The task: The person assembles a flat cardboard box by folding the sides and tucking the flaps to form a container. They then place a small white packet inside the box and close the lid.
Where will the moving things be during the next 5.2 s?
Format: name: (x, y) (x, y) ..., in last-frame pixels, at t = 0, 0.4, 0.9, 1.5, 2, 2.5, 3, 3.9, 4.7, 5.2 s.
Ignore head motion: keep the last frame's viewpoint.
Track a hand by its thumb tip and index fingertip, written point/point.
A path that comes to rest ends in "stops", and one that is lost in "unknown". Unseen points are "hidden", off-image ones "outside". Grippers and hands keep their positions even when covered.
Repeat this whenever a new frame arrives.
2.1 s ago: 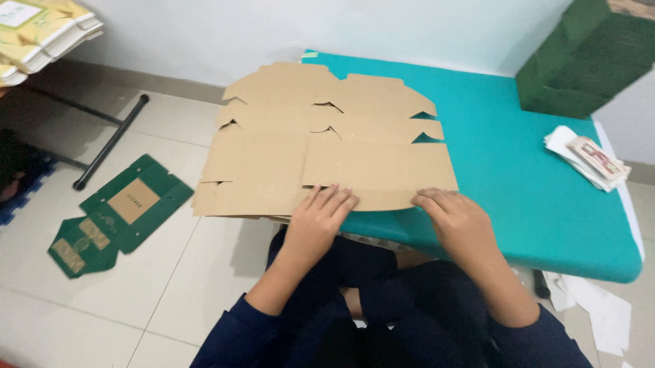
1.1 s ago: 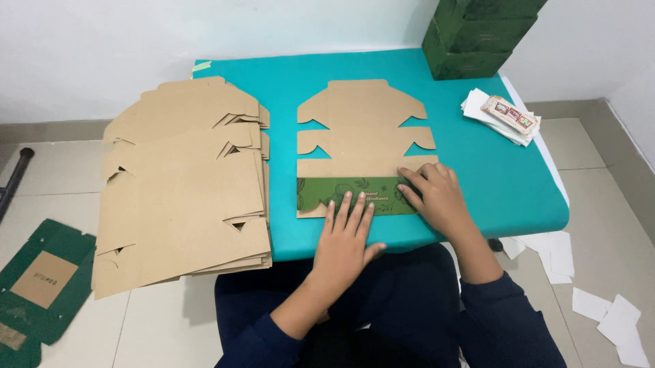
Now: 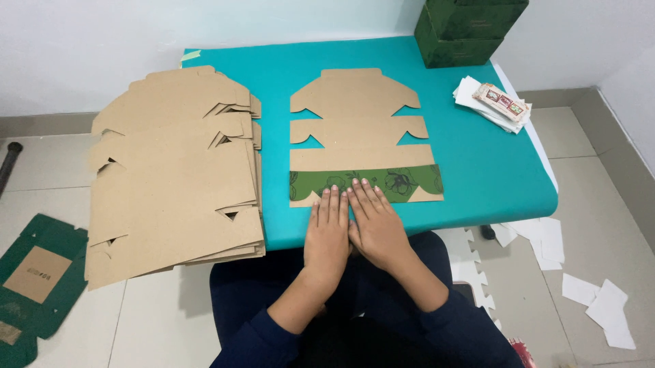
green and brown cardboard box blank: (360, 149) (361, 150) (367, 202) (365, 168) (363, 169) (367, 169) (366, 169) (370, 167) (390, 173) (372, 145)
left hand: (352, 230)/(344, 195) (367, 244)/(344, 193) (348, 269)/(361, 244) (386, 237)/(365, 194) (376, 248)/(359, 193) (354, 235)/(343, 193) (363, 249)/(342, 194) (327, 199)/(287, 168) (320, 209)/(307, 186) (321, 158)/(291, 132)
right hand: (350, 222)/(348, 191) (375, 210)/(382, 180) (413, 259)/(393, 240) (383, 160)/(382, 148) (396, 218)/(418, 192) (347, 223)/(346, 194) (394, 217)/(398, 191) (420, 215)/(431, 189) (421, 217)/(442, 188) (381, 177)/(377, 152)

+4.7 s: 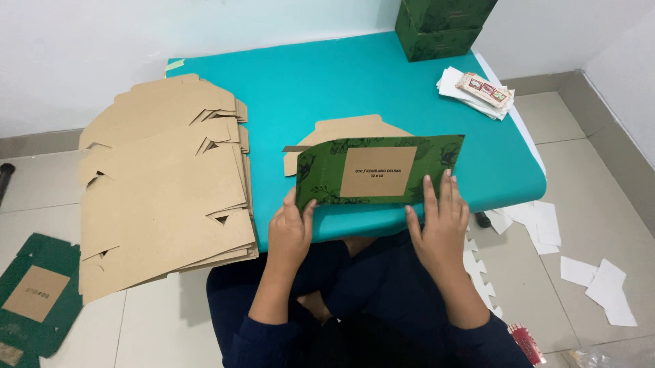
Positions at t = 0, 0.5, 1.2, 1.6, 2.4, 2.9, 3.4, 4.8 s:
green and brown cardboard box blank: (375, 167) (355, 140) (355, 148) (356, 150) (351, 150) (354, 143) (365, 178) (360, 163)
left hand: (308, 207)/(293, 184) (305, 156)/(273, 132) (373, 241)/(349, 185) (367, 236)/(351, 184) (356, 242)/(343, 187) (355, 240)/(344, 187) (317, 218)/(290, 184) (276, 204)/(260, 176)
right hand: (409, 208)/(427, 178) (367, 171)/(361, 146) (354, 201)/(349, 178) (374, 199)/(370, 180) (413, 143)/(424, 127) (404, 130)/(406, 118) (387, 223)/(374, 221) (356, 227)/(350, 206)

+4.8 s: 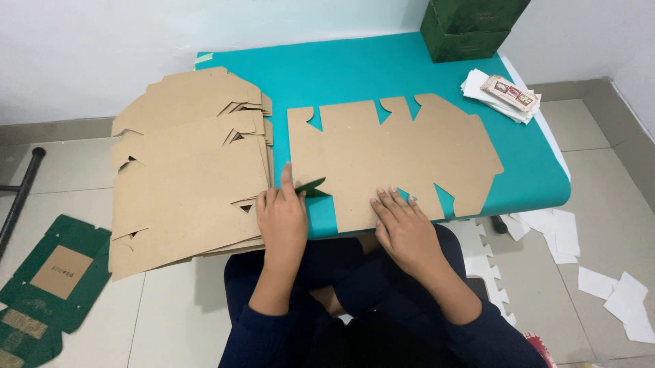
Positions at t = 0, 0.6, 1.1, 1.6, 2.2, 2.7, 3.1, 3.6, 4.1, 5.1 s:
left hand: (299, 195)/(286, 167) (316, 212)/(313, 198) (313, 208)/(313, 194) (318, 218)/(326, 194) (323, 210)/(334, 193) (322, 213)/(333, 193) (325, 213)/(333, 193) (356, 217)/(362, 198) (384, 226)/(382, 189) (396, 232)/(381, 193)
right hand: (377, 222)/(371, 201) (325, 215)/(316, 193) (326, 219)/(317, 194) (380, 194)/(379, 184) (363, 189)/(357, 183) (397, 197)/(387, 187) (356, 205)/(347, 192) (376, 214)/(384, 189) (383, 216)/(386, 190) (430, 222)/(413, 182)

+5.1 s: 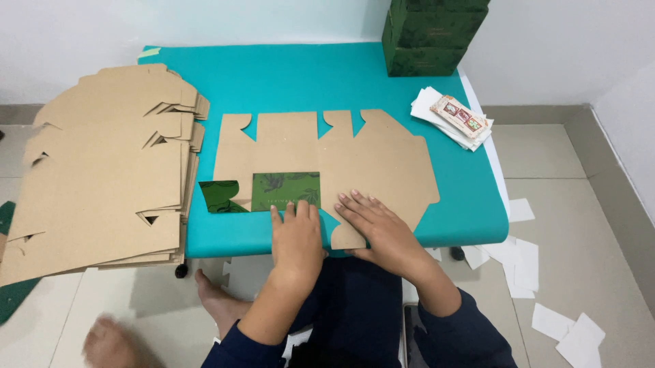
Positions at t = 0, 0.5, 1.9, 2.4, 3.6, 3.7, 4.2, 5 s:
left hand: (321, 256)/(309, 214) (334, 266)/(323, 205) (327, 260)/(328, 205) (330, 261)/(326, 204) (332, 257)/(324, 203) (332, 256)/(324, 203) (334, 268)/(324, 211) (373, 258)/(365, 210)
right hand: (350, 251)/(335, 206) (347, 250)/(334, 204) (347, 220)/(339, 206) (361, 216)/(354, 201) (390, 203)/(409, 178) (391, 204)/(402, 187) (389, 203)/(396, 195) (373, 217)/(365, 205)

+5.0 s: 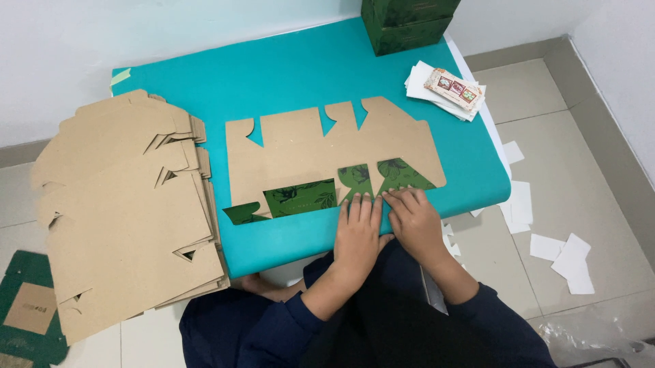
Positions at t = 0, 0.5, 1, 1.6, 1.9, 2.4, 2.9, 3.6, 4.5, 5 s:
green and brown cardboard box blank: (330, 160) (329, 160) (329, 159) (330, 160) (332, 159) (337, 153) (338, 153) (329, 146) (318, 176) (341, 181)
left hand: (394, 238)/(380, 198) (391, 239)/(378, 198) (387, 244)/(378, 194) (385, 244)/(379, 199) (393, 238)/(380, 196) (364, 224)/(329, 204) (314, 224)/(314, 207) (326, 251)/(312, 230) (304, 266)/(296, 257) (248, 246)/(240, 216)
right hand: (390, 204)/(381, 195) (411, 194)/(402, 190) (390, 201)/(381, 196) (445, 184)/(447, 170) (438, 182)/(445, 170) (391, 251)/(394, 252) (346, 237)/(343, 234) (337, 248)/(325, 231) (347, 201)/(340, 181) (339, 241)/(346, 207)

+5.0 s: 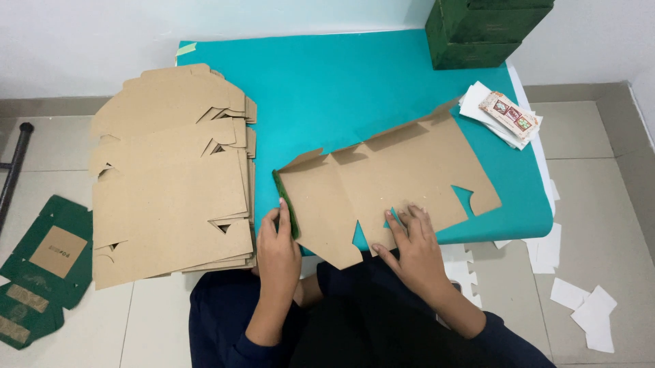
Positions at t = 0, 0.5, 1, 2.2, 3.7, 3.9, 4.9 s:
left hand: (284, 233)/(283, 202) (293, 215)/(288, 202) (285, 214)/(287, 203) (327, 240)/(307, 209) (353, 236)/(343, 209) (361, 248)/(349, 210) (367, 266)/(358, 209)
right hand: (373, 244)/(387, 212) (337, 257)/(328, 215) (334, 231)/(326, 211) (335, 234)/(332, 209) (365, 213)/(372, 187) (366, 208)/(379, 175) (363, 230)/(359, 213)

